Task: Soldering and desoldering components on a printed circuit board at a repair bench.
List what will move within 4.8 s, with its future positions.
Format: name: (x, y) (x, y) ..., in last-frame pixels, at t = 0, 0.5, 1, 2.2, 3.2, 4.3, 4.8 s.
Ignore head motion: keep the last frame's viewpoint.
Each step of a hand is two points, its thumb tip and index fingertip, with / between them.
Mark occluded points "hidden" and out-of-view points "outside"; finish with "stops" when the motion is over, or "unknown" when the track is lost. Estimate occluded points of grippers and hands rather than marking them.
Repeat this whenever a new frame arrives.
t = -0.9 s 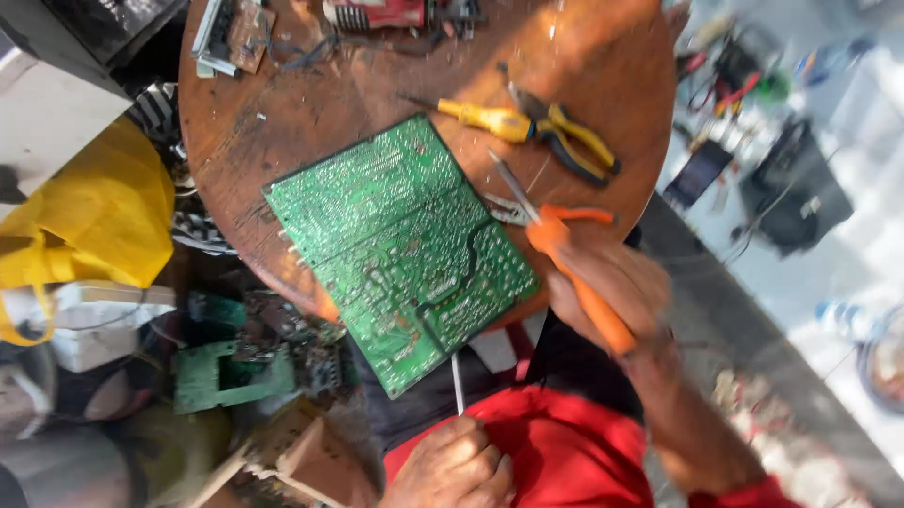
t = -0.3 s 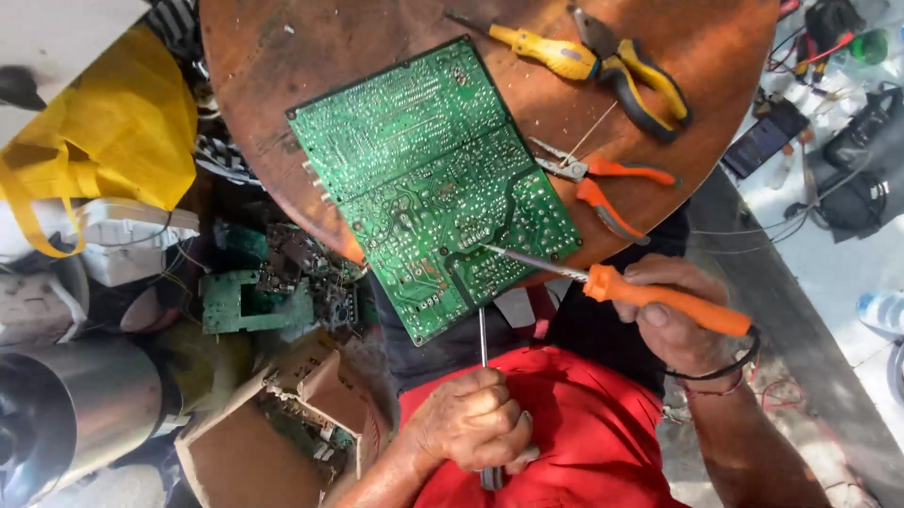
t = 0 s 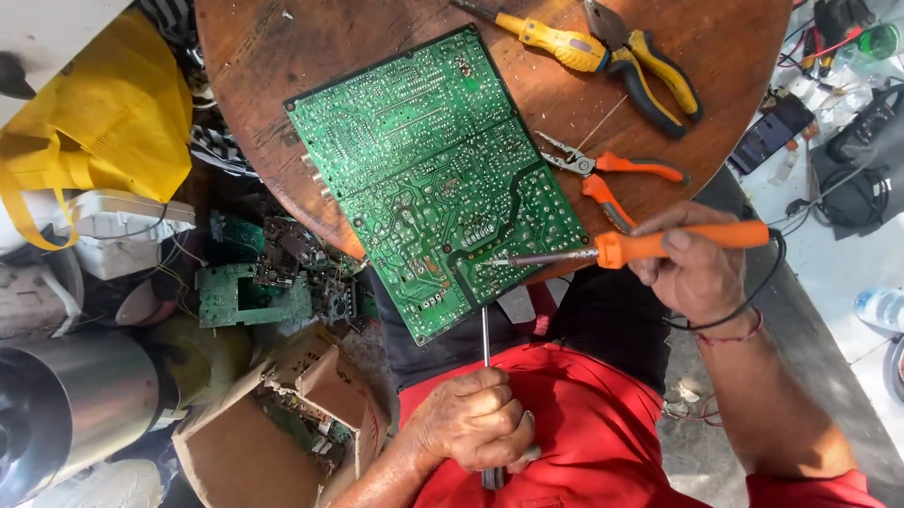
orange soldering iron: (624, 248) (625, 246) (609, 283) (466, 254) (473, 243) (470, 270) (467, 256)
black-handled screwdriver: (487, 377) (476, 379) (304, 385) (250, 339) stops
large green circuit board: (435, 183) (435, 183) (373, 163) (360, 141) stops
left hand: (531, 458)/(533, 426) (512, 470)/(520, 431) (267, 455)/(279, 422) (194, 377)/(208, 345) stops
right hand: (670, 236)/(640, 236) (675, 235)/(640, 236) (663, 285)/(630, 273) (489, 266)/(484, 247) (501, 251)/(490, 242) (483, 287)/(479, 265) (484, 269)/(483, 245)

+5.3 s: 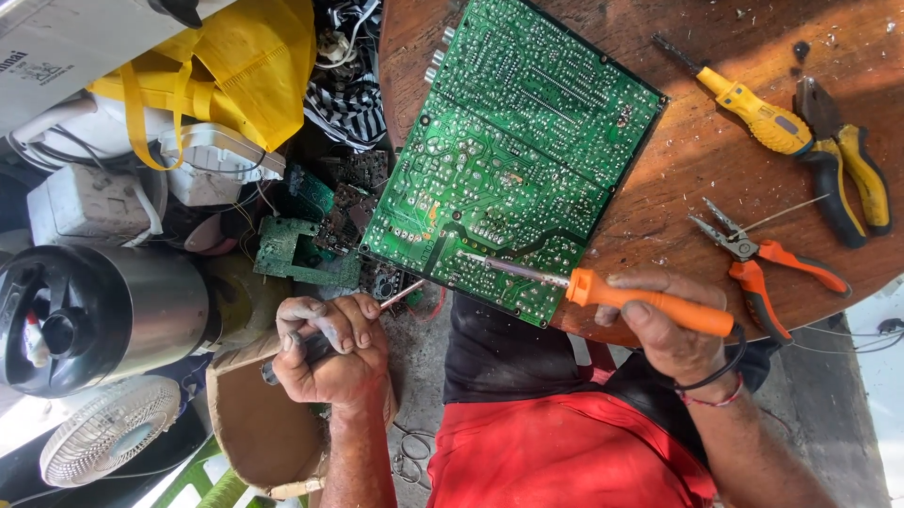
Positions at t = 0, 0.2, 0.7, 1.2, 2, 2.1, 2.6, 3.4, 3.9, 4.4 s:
orange soldering iron: (596, 291) (603, 264) (587, 307) (577, 333) (575, 335) (580, 332) (598, 315) (605, 316) (588, 337) (593, 342)
right hand: (628, 309)/(615, 285) (637, 272)/(619, 252) (616, 327)/(608, 299) (595, 368)/(600, 337) (592, 368)/(595, 339) (600, 362)/(601, 335) (625, 344)/(618, 313) (633, 340)/(625, 308) (610, 365)/(612, 339) (613, 376)/(617, 345)

